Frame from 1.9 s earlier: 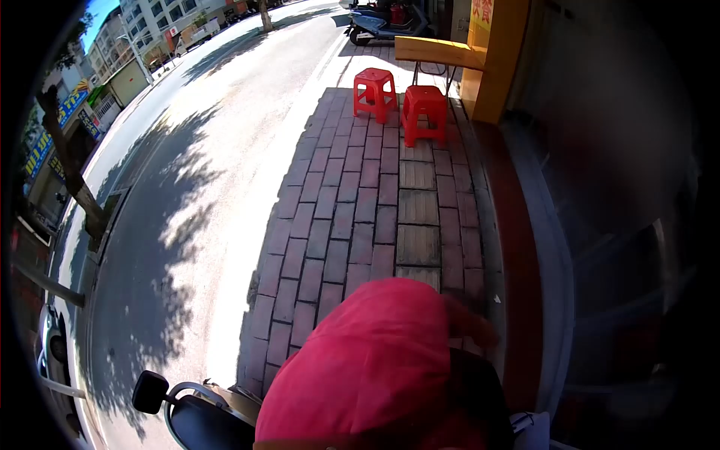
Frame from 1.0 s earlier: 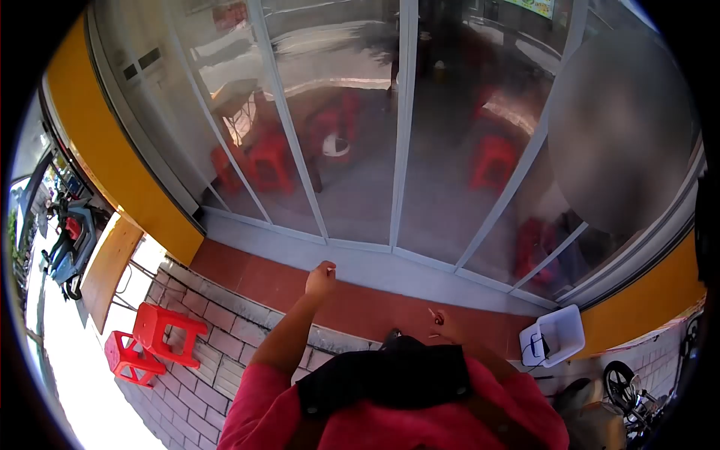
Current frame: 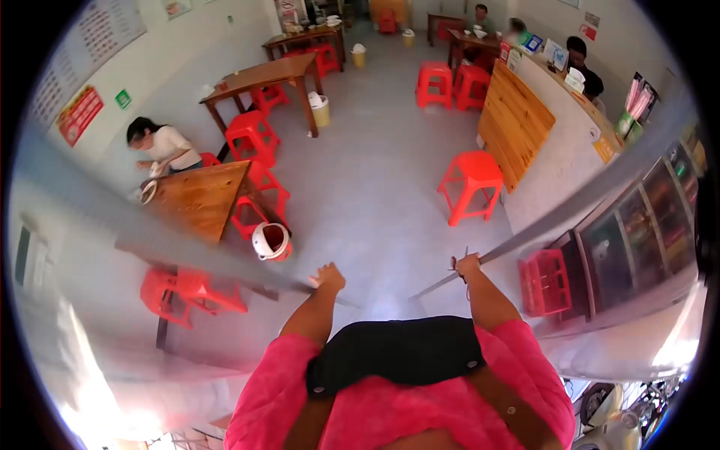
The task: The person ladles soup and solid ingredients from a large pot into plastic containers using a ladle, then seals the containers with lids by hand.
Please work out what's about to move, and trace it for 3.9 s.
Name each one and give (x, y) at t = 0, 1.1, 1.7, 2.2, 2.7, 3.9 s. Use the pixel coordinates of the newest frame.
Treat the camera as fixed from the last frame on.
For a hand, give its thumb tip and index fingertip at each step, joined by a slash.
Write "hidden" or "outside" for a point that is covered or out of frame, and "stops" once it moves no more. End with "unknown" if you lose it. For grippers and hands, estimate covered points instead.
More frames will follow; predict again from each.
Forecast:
bunch of keys with red tag: (459, 270) (431, 96) (452, 54) (471, 57) (523, 70) hidden
left hand: (339, 279)/(330, 266) (331, 123)/(329, 124) (377, 89)/(378, 90) (405, 51)/(406, 52) (431, 55)/(430, 57) (403, 50)/(401, 52)
right hand: (457, 262)/(461, 265) (432, 94)/(433, 96) (458, 51)/(454, 52) (475, 55)/(476, 56) (530, 69)/(532, 70) (467, 40)/(470, 40)

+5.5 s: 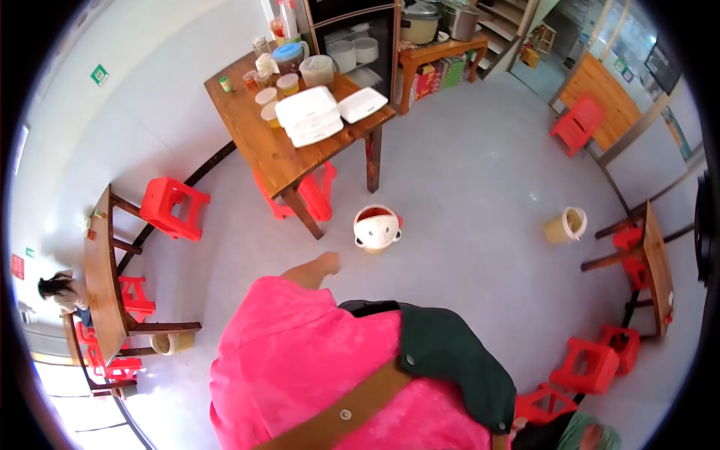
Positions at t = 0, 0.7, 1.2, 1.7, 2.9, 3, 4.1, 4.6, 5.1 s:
steel stockpot lid: hidden (460, 8) (460, 8) (460, 8) (460, 8) (460, 8) (456, 9) outside outside
left hand: (334, 270)/(333, 268) (433, 181)/(431, 182) (534, 49)/(534, 51) (564, 31)/(567, 31) (545, 9)/(545, 10) (544, 11)/(543, 12) (536, 4)/(533, 5) outside outside
right hand: (479, 376)/(483, 373) (578, 181)/(578, 183) (551, 38)/(552, 37) (567, 36)/(571, 39) (512, 26)/(509, 25) (510, 38)/(508, 38) (457, 10)/(449, 7) outside outside

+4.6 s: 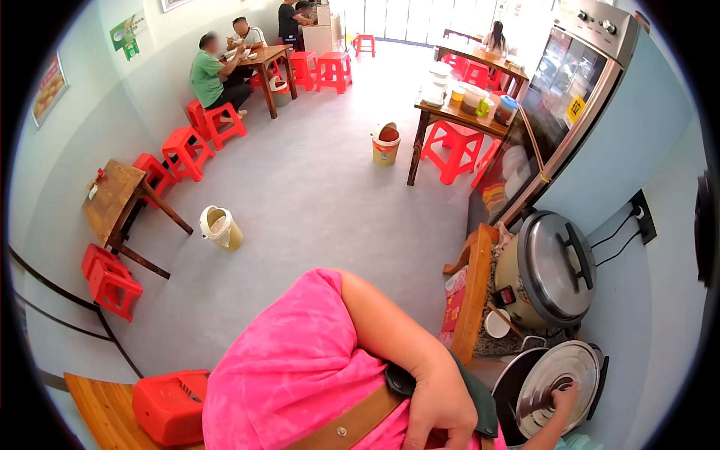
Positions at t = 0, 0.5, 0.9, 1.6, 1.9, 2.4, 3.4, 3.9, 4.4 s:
clear pitcher with green handle: (474, 100) (474, 100) (474, 100) (474, 100) (474, 100) (477, 102) (487, 106) stops
round plastic soup container: (458, 94) (458, 94) (458, 94) (458, 94) (458, 94) (458, 94) (463, 100) (463, 108) hidden
clear round container lid: (459, 90) (459, 90) (459, 90) (459, 90) (459, 90) (459, 90) (463, 97) (463, 106) hidden
left hand: outside (482, 418)/(487, 435) (446, 248)/(468, 265) (403, 112)/(408, 113) (406, 119)/(408, 116) (447, 92)/(449, 89) (461, 103)/(467, 95) stops
right hand: (554, 396)/(569, 385) (567, 400)/(578, 391) (584, 378)/(596, 373) (498, 154)/(499, 149) (489, 110)/(492, 109) (487, 108)/(489, 110) (475, 101)/(476, 102) (466, 110)/(465, 114) (465, 109)/(467, 114)

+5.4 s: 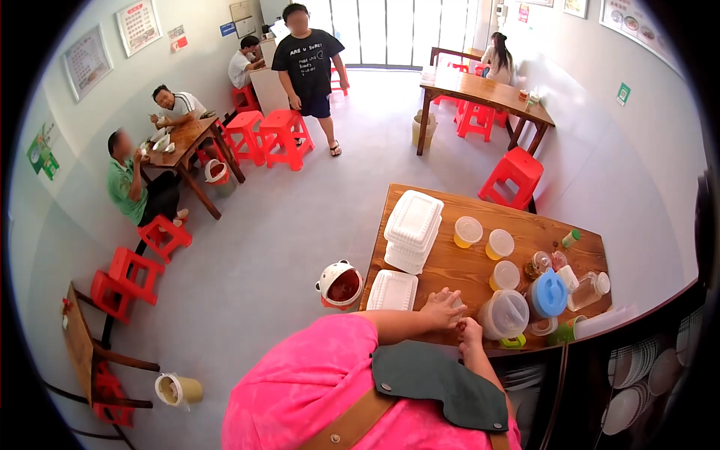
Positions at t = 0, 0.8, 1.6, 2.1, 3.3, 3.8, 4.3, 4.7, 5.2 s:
clear round container lid: hidden hidden hidden (444, 304) (451, 307) (419, 284) hidden hidden hidden
left hand: (456, 326)/(464, 307) (454, 325)/(462, 307) (453, 328)/(464, 313) (449, 326)/(459, 311) (456, 322)/(458, 314) (409, 273)/(412, 276) (384, 286)/(367, 276) (384, 285)/(365, 278) (436, 289)/(437, 271)
right hand: (460, 319)/(460, 321) (459, 320)/(459, 320) (455, 321)/(452, 319) (456, 317)/(453, 317) (458, 320)/(455, 320) (459, 323)/(458, 323) (460, 336)/(458, 336) (466, 359)/(465, 357) (497, 312)/(498, 311)

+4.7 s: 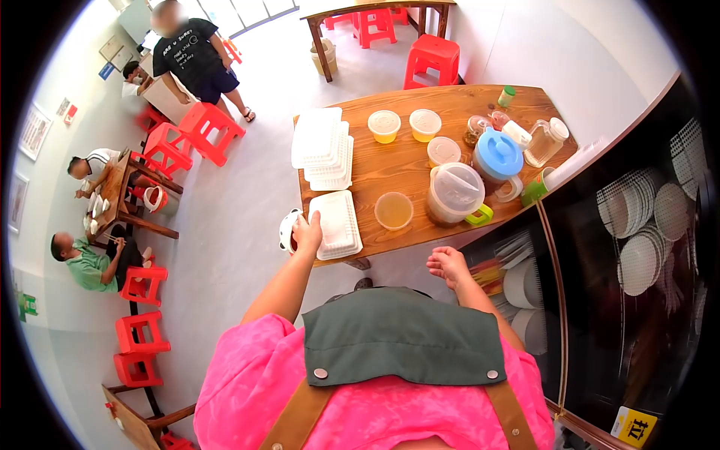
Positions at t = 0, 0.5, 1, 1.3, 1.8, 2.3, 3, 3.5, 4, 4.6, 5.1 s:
round plastic soup container: (443, 153) (443, 153) (436, 152) (419, 154) (383, 159) (382, 157) (384, 157) (392, 153) (390, 151) (391, 150) (386, 154)
clear round container lid: (443, 150) (443, 150) (437, 149) (419, 151) (384, 157) (384, 157) (388, 158) (396, 154) (394, 153) (387, 134) (432, 165)
left hand: (318, 213)/(301, 216) (363, 193)/(355, 175) (389, 169)/(387, 160) (391, 172)/(389, 159) (397, 166)/(389, 144) (398, 165)/(391, 151) (400, 175)/(388, 153) (397, 170)/(388, 154) (400, 172)/(389, 154) (399, 174)/(388, 152) (392, 182)/(383, 158)
right hand: (435, 253)/(435, 252) (436, 191)/(438, 190) (435, 166)/(441, 133) (423, 170)/(419, 138) (393, 175)/(386, 142) (396, 178)/(385, 146) (394, 173)/(385, 145) (395, 172)/(395, 158) (392, 166)/(394, 165) (399, 139)/(397, 137) (438, 155)/(438, 150)

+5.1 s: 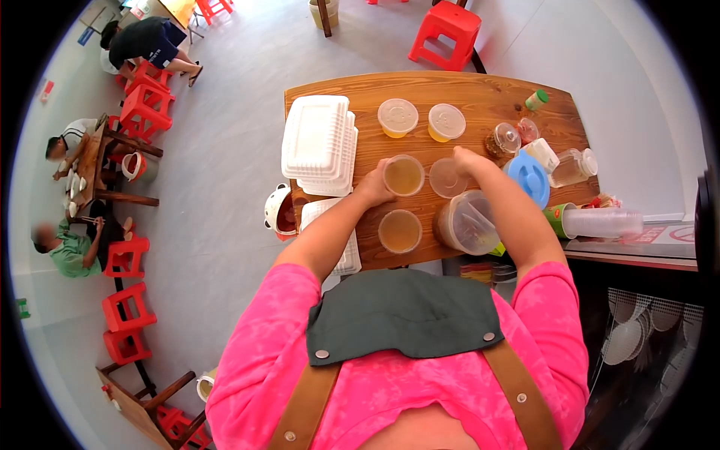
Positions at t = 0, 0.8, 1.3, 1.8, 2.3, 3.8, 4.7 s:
clear round container lid: (447, 120) (439, 122) (439, 122) (443, 123) (447, 121) (469, 117) hidden
left hand: (400, 193)/(393, 160) (432, 147)/(418, 134) (433, 121)/(434, 119) (430, 127)/(432, 126) (438, 138)/(430, 129) (431, 141)/(426, 138) (400, 143)/(381, 119)
right hand: (457, 165)/(457, 156) (442, 142)/(437, 104) (440, 142)/(439, 105) (437, 139)/(439, 114) (446, 134)/(444, 130) (482, 116)/(480, 119) (401, 141)/(375, 105)

